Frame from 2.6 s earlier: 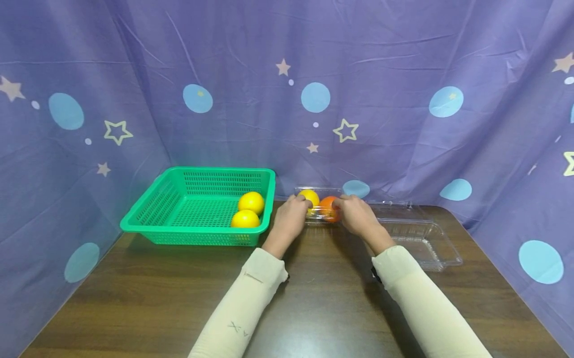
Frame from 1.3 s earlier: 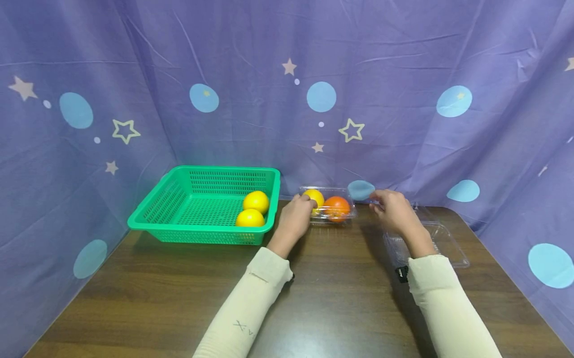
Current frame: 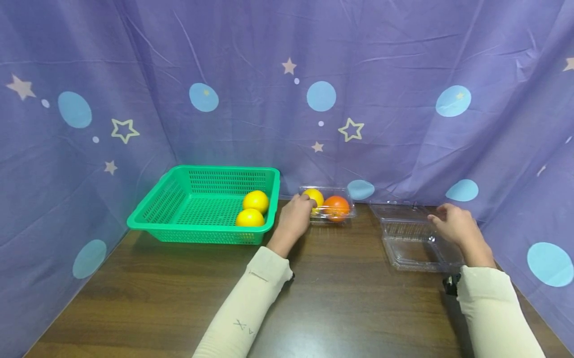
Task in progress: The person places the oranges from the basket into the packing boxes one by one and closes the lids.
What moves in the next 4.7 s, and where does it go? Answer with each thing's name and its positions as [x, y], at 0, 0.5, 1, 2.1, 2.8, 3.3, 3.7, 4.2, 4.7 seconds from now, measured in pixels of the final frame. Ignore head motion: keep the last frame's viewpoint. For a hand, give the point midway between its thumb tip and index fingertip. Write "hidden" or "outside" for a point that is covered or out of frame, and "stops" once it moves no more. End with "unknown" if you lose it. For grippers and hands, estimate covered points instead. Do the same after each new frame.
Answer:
clear plastic clamshell box: [415, 239] [415, 237] [413, 237] [411, 227] [408, 224] [401, 216] [388, 210] [365, 211] [338, 217]
left hand: [304, 209] [304, 209] [304, 209] [304, 209] [304, 209] [304, 209] [304, 208] [294, 195] [271, 191]
right hand: [428, 213] [428, 219] [424, 222] [424, 222] [419, 220] [413, 213] [402, 207] [378, 204] [356, 210]

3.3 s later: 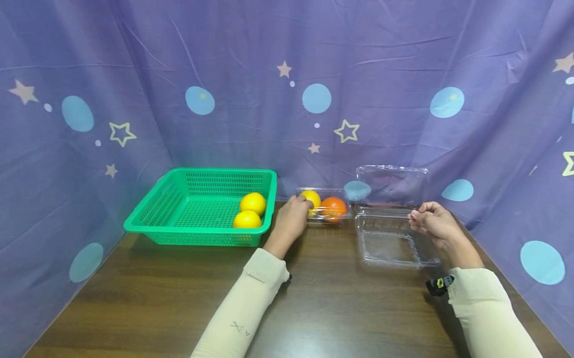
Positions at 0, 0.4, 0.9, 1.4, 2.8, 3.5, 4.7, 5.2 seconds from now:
clear plastic clamshell box: [395, 216] [380, 210] [357, 211] [332, 218] [323, 223] stops
left hand: [301, 210] [301, 209] [291, 196] [268, 193] [252, 200] stops
right hand: [409, 213] [397, 207] [374, 204] [352, 211] [342, 216] stops

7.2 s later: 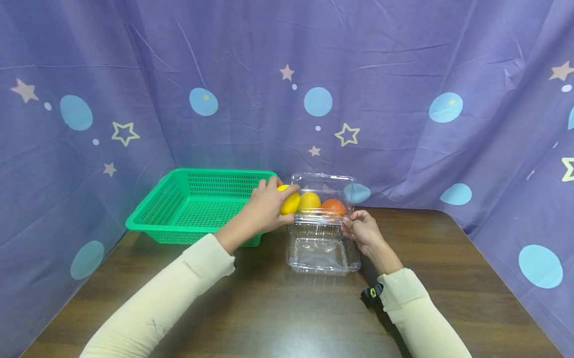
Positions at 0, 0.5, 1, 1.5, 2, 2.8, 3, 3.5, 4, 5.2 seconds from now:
yellow orange: [287, 200] [304, 223] [314, 238] [317, 243] [318, 244] [321, 248] stops
left hand: [290, 203] [309, 228] [319, 243] [320, 248] [321, 247] [325, 248] [325, 247] [302, 224] [273, 204] [250, 212]

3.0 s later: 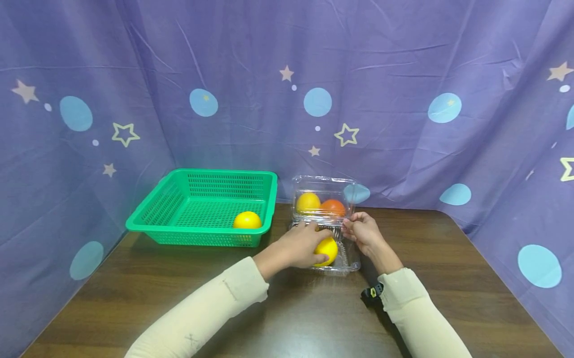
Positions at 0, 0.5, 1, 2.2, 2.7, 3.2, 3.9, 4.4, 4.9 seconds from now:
yellow orange: [248, 223] [248, 223] hidden [246, 219] [247, 217] [246, 217] [251, 203] [259, 199] [280, 200]
left hand: [325, 247] [302, 224] [272, 205] [250, 213] [247, 217] [247, 216] [251, 205] [259, 199] [281, 204]

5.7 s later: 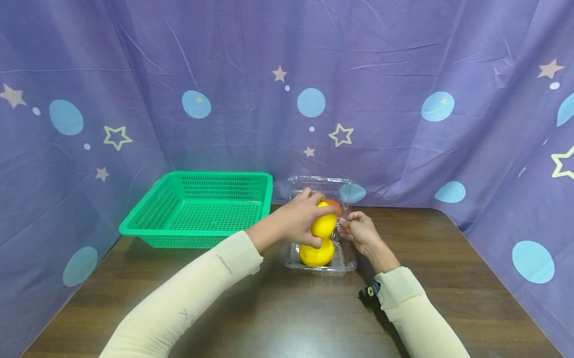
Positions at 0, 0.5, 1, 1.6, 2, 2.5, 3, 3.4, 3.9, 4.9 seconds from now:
yellow orange: [323, 221] [343, 234] [341, 237] [335, 242] stops
left hand: [323, 228] [343, 240] [343, 243] [335, 243] [337, 243] [334, 249] [337, 245] [329, 213] [305, 183] [291, 193]

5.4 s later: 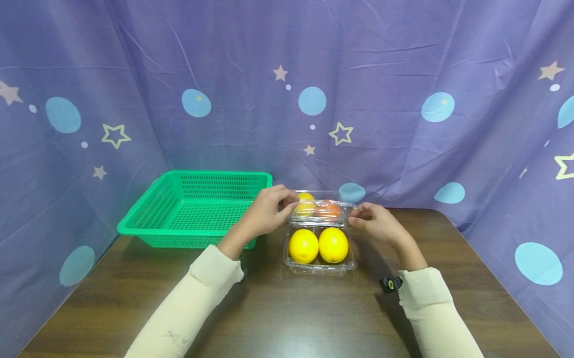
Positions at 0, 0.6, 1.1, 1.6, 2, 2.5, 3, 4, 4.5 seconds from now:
clear plastic clamshell box: [320, 235] [320, 241] [320, 245] stops
left hand: [291, 205] [288, 218] [286, 237] [285, 254] [285, 261] stops
right hand: [345, 220] [352, 227] [351, 248] [348, 262] [347, 268] stops

